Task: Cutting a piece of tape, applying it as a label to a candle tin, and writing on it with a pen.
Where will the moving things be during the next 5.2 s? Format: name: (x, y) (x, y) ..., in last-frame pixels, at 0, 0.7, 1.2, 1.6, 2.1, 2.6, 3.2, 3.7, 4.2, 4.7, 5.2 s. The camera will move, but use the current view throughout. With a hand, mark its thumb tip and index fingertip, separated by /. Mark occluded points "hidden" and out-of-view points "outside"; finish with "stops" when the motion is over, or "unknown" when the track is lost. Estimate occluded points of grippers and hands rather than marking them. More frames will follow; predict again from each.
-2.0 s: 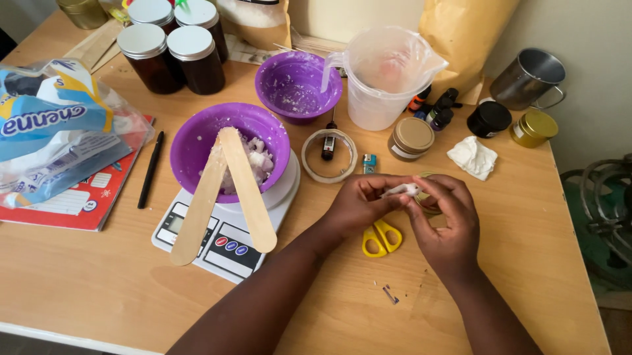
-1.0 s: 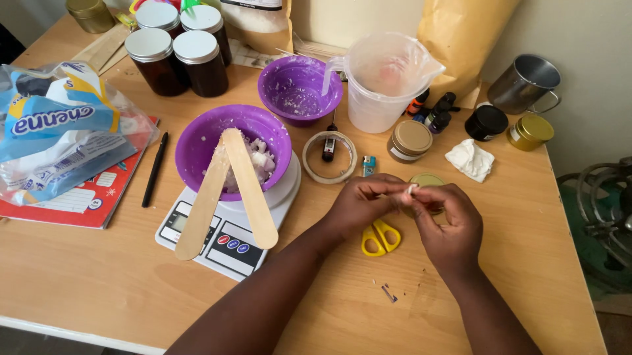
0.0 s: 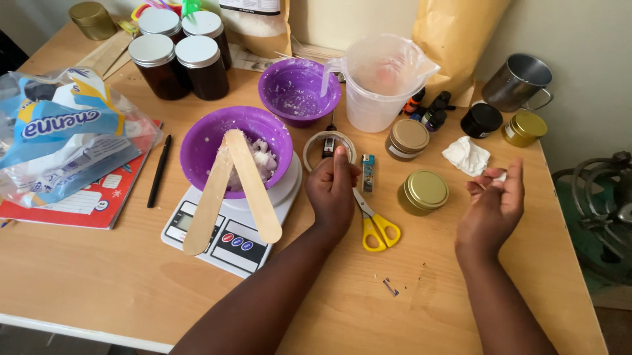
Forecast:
small crumpled white tape scrap: (501, 177) (498, 181) (497, 184) (501, 164) (498, 172) (498, 172) (498, 172) (498, 172) (498, 172) (488, 181) (444, 186)
gold candle tin: (423, 192) (423, 192) (423, 192) (423, 192) (423, 192) (420, 190) (420, 193) (411, 189) (402, 174) (405, 171) (412, 174)
left hand: (340, 149)/(360, 177) (335, 147)/(355, 173) (407, 196)/(411, 162) (426, 249)/(435, 197) (426, 243)/(432, 198) (369, 171)/(369, 154) (407, 218)/(408, 166) (404, 204)/(400, 157) (407, 188)/(387, 162) (404, 197)/(391, 161) (409, 199)/(402, 165)
right hand: (494, 185)/(518, 161) (498, 182)/(505, 170) (496, 179)/(501, 168) (476, 170)/(496, 170) (462, 180)/(469, 157) (397, 203)/(410, 170) (458, 191)/(434, 163) (400, 213)/(421, 171) (451, 183)/(463, 163) (490, 187)/(488, 174) (450, 180)/(459, 170)

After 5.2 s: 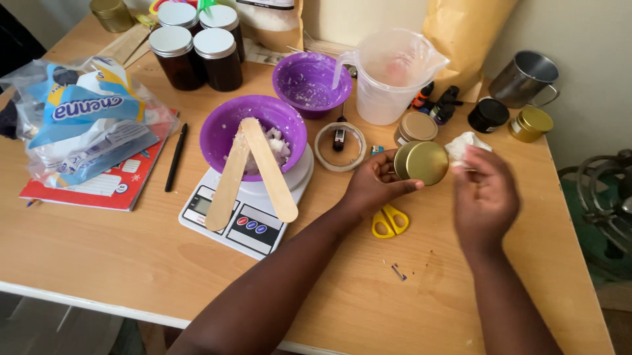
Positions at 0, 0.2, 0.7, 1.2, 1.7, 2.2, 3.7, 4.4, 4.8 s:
small crumpled white tape scrap: (457, 165) (419, 165) (435, 167) (444, 171) (449, 176) (448, 178) (437, 173) (458, 174) (445, 168)
gold candle tin: (422, 163) (422, 163) (426, 163) (434, 169) (436, 173) (429, 169) (421, 173) (429, 169) (420, 170)
left hand: (420, 185)/(412, 153) (425, 185)/(412, 151) (427, 187)/(413, 152) (426, 198)/(419, 149) (428, 201)/(426, 154) (424, 190)/(419, 155) (408, 194)/(412, 156) (422, 189)/(413, 148) (410, 189)/(415, 152)
right hand: (460, 166)/(469, 156) (433, 174)/(419, 170) (433, 174)/(448, 153) (429, 175)/(446, 148) (444, 170)/(445, 162) (450, 169)/(453, 160) (441, 170)/(434, 152) (448, 172)/(449, 157) (445, 165)/(439, 163)

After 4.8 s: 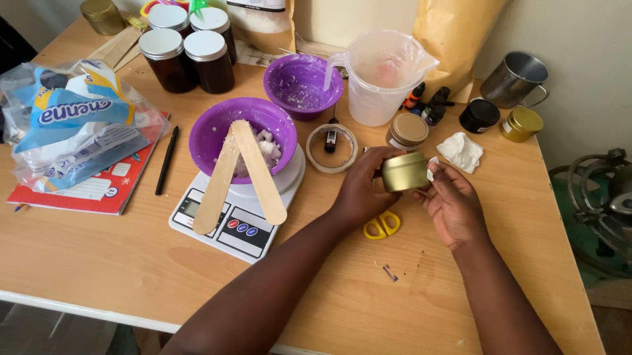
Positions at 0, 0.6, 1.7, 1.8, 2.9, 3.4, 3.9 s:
gold candle tin: (406, 172) (407, 159) (410, 172) (439, 174) stops
roll of white tape: (332, 148) (332, 148) (332, 148) (332, 148) (423, 160) (427, 167) (429, 164)
left hand: (400, 190)/(404, 153) (402, 169)/(394, 146) (412, 188)/(398, 145) (395, 173)/(384, 145) (417, 191)/(420, 186) (423, 199)/(423, 190) (415, 200)/(413, 182)
right hand: (434, 166)/(428, 164) (441, 184)/(441, 163) (435, 171)/(444, 150) (440, 172)/(449, 152) (421, 193)/(425, 182) (449, 181)/(436, 173) (411, 193)/(419, 182)

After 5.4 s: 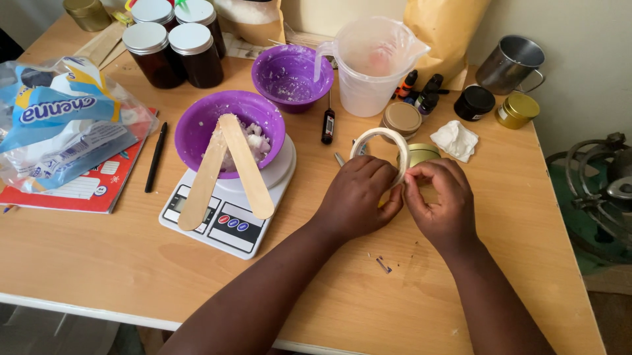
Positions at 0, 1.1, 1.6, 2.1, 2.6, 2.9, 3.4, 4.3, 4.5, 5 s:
roll of white tape: (380, 158) (383, 160) (379, 163) (382, 163) (385, 175) (381, 172) (366, 163) (381, 174) (382, 172) (387, 178)
left hand: (396, 186)/(393, 181) (392, 186)/(389, 177) (393, 189)/(391, 182) (395, 193)/(393, 186) (396, 204)/(395, 192) (387, 201)/(376, 197) (388, 191)/(379, 185) (391, 178)/(394, 178) (398, 180)/(397, 176) (406, 189)/(406, 181)
right hand: (408, 173)/(409, 173) (437, 165)/(436, 163) (408, 176)/(411, 177) (416, 179)/(418, 178) (437, 169)/(431, 173) (472, 151)/(463, 153) (400, 175)/(399, 158) (404, 169)/(405, 171) (417, 167)/(416, 172) (453, 155)/(451, 158)

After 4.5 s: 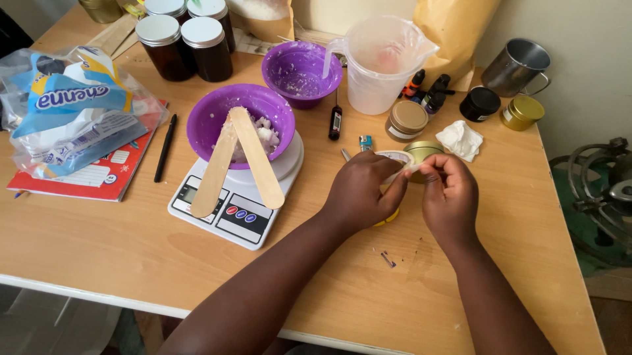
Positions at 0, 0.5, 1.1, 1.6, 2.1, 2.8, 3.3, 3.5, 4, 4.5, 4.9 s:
roll of white tape: (391, 167) (396, 172) (415, 181) (382, 176) (372, 175) (349, 195) (334, 197) (335, 197) (339, 197) (342, 196) (350, 190)
yellow-handled scissors: (382, 212) (382, 212) (382, 212) (382, 212) (382, 212) (382, 212) (365, 201) (370, 203) (412, 219) (449, 162) (384, 211)
left hand: (406, 174)/(404, 171) (414, 183)/(414, 176) (415, 204)/(412, 205) (402, 196)/(363, 198) (401, 168)/(398, 145) (379, 142)/(379, 136) (367, 125)/(366, 120) (369, 126)/(366, 120) (372, 134)/(376, 131) (370, 132)/(375, 130) (369, 123)/(367, 120)
right hand: (424, 163)/(423, 168) (459, 152)/(457, 156) (491, 150)/(486, 152) (428, 118)/(427, 124) (407, 126)/(409, 123) (418, 133)/(409, 122) (374, 219)/(388, 200) (387, 219)/(388, 200) (431, 241)/(429, 226) (424, 181)/(443, 164) (344, 211)/(391, 192)

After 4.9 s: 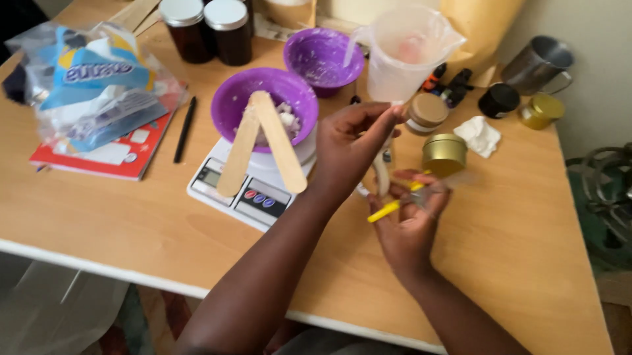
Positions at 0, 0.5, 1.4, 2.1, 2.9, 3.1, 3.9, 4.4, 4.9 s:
roll of white tape: (375, 177) (388, 165) (396, 175) (385, 178) (382, 182) (381, 187) (381, 194) stops
yellow-handled scissors: (412, 197) (423, 181) (438, 182) (432, 179) (437, 175) (433, 182) (442, 199) (436, 193) (437, 190)
left hand: (402, 108)/(399, 106) (402, 109)/(404, 109) (429, 149)/(414, 94) (397, 116)/(408, 120) (394, 117)/(401, 118) (397, 124)/(403, 126) (404, 126)/(408, 134) (410, 131)/(408, 136) (416, 132)/(413, 132)
right hand: (365, 198)/(415, 181) (385, 184)/(428, 169) (394, 183)/(439, 172) (386, 188)/(427, 170) (391, 196)/(426, 161) (400, 217)/(423, 163) (473, 232)/(443, 193) (462, 213)/(440, 188) (460, 211)/(442, 186)

